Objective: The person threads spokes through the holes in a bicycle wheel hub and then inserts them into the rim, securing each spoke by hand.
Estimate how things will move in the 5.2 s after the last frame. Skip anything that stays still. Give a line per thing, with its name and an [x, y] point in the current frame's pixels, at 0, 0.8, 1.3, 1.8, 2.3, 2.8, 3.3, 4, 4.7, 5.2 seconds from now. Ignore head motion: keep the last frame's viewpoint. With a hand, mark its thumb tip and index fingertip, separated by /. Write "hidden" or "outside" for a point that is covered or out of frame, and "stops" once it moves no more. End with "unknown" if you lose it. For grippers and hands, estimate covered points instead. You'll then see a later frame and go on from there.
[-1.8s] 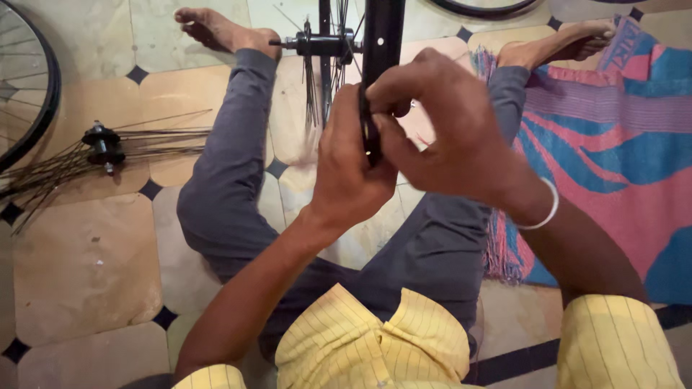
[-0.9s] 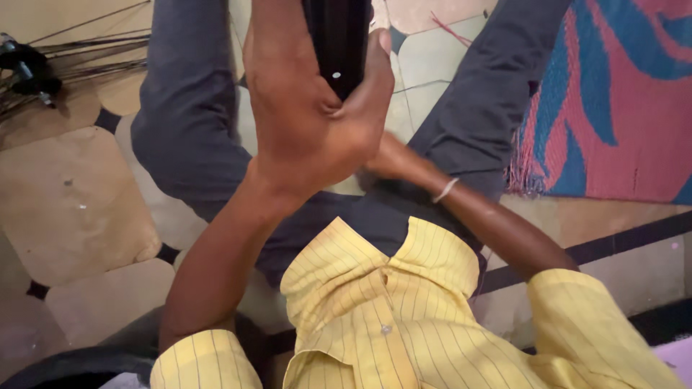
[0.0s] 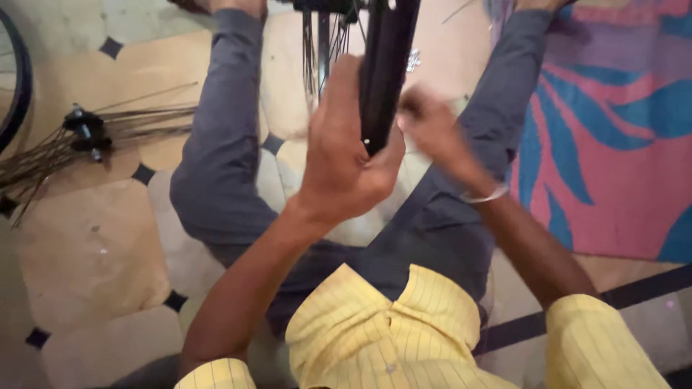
black bicycle wheel with hub and loose spokes: [362, 27] [344, 11] [347, 12] [351, 21] [366, 35] [340, 23] [319, 29] [325, 16] [327, 11] [307, 16]
left hand: [397, 119]/[377, 74] [417, 137]/[407, 81] [422, 133]/[412, 85] [372, 116]/[345, 68] [336, 153]/[312, 101] [308, 147]/[278, 94] [305, 140]/[279, 87] [301, 156]/[253, 110] [374, 177]/[320, 137] [348, 165]/[300, 130]
right hand: [401, 114]/[399, 105] [433, 98]/[435, 70] [431, 98]/[427, 80] [352, 100]/[334, 98] [345, 128]/[313, 91] [320, 170]/[280, 99] [296, 128]/[263, 121] [329, 131]/[286, 43] [330, 104]/[324, 114] [294, 78]/[304, 66]

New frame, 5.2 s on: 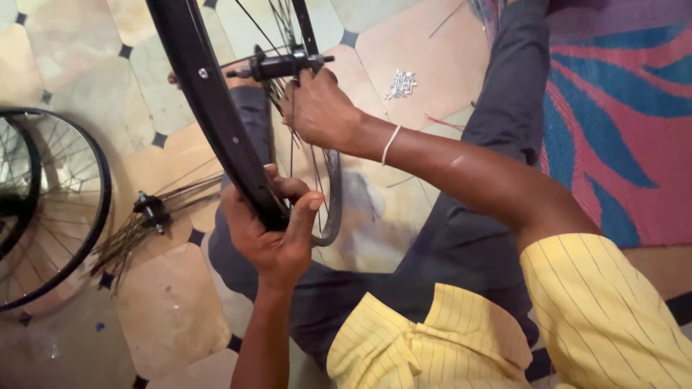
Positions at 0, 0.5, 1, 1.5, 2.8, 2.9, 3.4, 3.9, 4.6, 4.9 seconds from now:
black bicycle wheel with hub and loose spokes: [276, 67] [293, 67] [297, 65] [301, 69] [261, 113] [258, 115] [263, 121] [288, 98] [282, 98] [281, 95]
left hand: [318, 192]/[269, 171] [315, 198]/[260, 150] [330, 172]/[285, 118] [361, 195]/[297, 131] [367, 183]/[325, 152] [360, 188]/[319, 145] [248, 210]/[228, 170] [250, 211]/[230, 169] [244, 206]/[225, 173] [242, 201]/[223, 168]
right hand: [293, 115]/[300, 102] [321, 155]/[318, 142] [299, 110]/[299, 100] [381, 139]/[380, 132] [314, 171]/[285, 161] [311, 175]/[282, 171] [280, 203]/[246, 179] [282, 208]/[244, 182] [280, 205]/[254, 175] [274, 182]/[236, 168]

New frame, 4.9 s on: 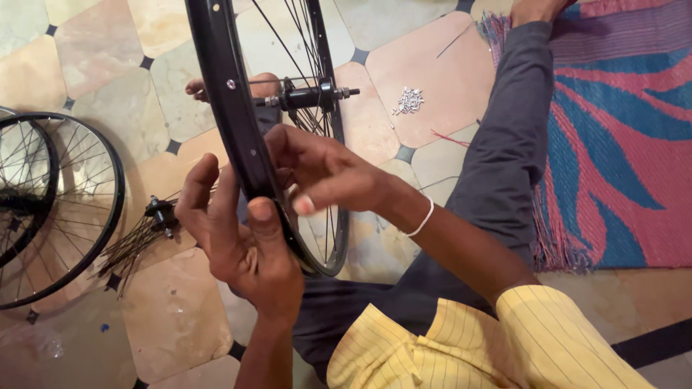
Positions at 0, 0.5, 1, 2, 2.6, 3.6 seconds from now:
black bicycle wheel with hub and loose spokes: [297, 98] [309, 84] [306, 78] [272, 123] [304, 119] [324, 110]
left hand: [259, 198]/[241, 167] [347, 221]/[303, 198] [359, 178]/[315, 153] [366, 175]/[334, 155] [279, 195]/[257, 153] [283, 195]/[263, 151]
right hand: [288, 182]/[252, 169] [397, 79]/[395, 70] [392, 126]/[393, 123] [326, 174]/[295, 156] [301, 189]/[269, 155] [305, 188]/[274, 160]

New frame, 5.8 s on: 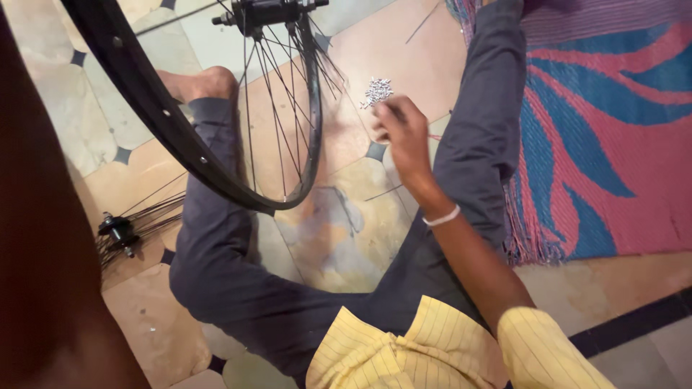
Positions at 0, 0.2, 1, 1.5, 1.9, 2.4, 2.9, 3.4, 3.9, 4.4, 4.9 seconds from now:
black bicycle wheel with hub and loose spokes: hidden hidden [265, 51] [238, 55] [230, 68] [230, 82] [253, 90] [251, 90] [250, 86] [271, 75] [249, 84]
right hand: [381, 108]/[378, 108] [299, 90]/[289, 88] [300, 55]/[297, 46] [298, 56]/[291, 33] [286, 65]/[284, 58] [251, 36]/[227, 33] [290, 136]/[287, 118] [272, 104]/[281, 119] [269, 103]/[279, 103] [298, 72]/[301, 74] [307, 118]/[306, 106]

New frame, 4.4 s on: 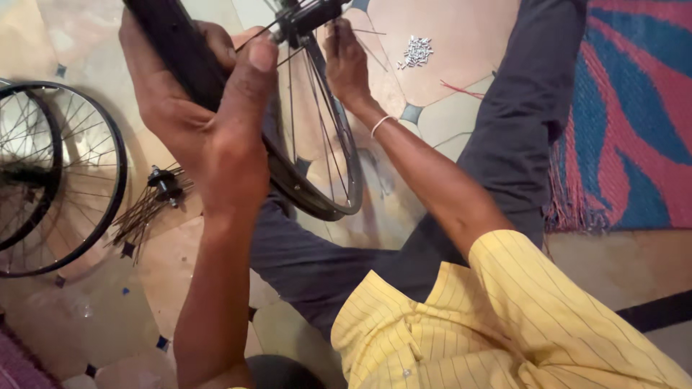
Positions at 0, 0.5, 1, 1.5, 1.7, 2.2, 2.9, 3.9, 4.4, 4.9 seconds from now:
black bicycle wheel with hub and loose spokes: [303, 22] [281, 26] [266, 38] [255, 57] [268, 46] [269, 16] [202, 83] [165, 124] [255, 94] [262, 91]
left hand: [264, 57]/[176, 9] [247, 40]/outside [221, 59]/[164, 21] [265, 106]/[195, 45] [255, 129]/[178, 96] [281, 147]/[211, 121] [305, 175]/[251, 143] [290, 181]/[254, 155] [191, 193]/[183, 147] [193, 195]/[183, 151]
right hand: [329, 30]/[332, 35] [337, 76]/[336, 62] [335, 52]/[312, 61] [275, 62]/[273, 43] [410, 20]/[414, 17] [396, 61]/[395, 51] outside [209, 162]/[169, 136] [235, 173]/[205, 148] [235, 163]/[212, 160]

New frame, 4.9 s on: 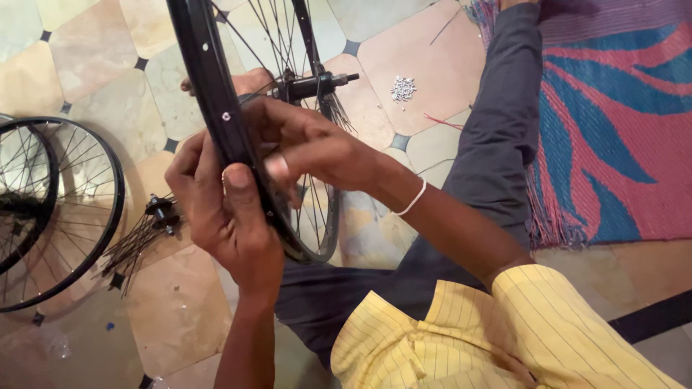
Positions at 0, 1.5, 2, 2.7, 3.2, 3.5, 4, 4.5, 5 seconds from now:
black bicycle wheel with hub and loose spokes: [297, 89] [300, 39] [304, 54] [263, 106] [262, 103] [260, 101] [249, 120] [247, 118] [262, 122]
left hand: [237, 170]/[223, 134] [293, 158]/[219, 137] [309, 158]/[253, 132] [307, 165]/[262, 135] [322, 171]/[273, 130] [336, 169]/[296, 131] [355, 167]/[316, 144] [342, 174]/[296, 129] [224, 205]/[212, 165]
right hand: [263, 154]/[235, 153] [403, 103]/[409, 92] [325, 130]/[304, 114] [301, 128]/[268, 119] [295, 99]/[283, 77] [325, 81]/[314, 80] [295, 156]/[262, 143] [291, 158]/[258, 154] [254, 180]/[238, 172]

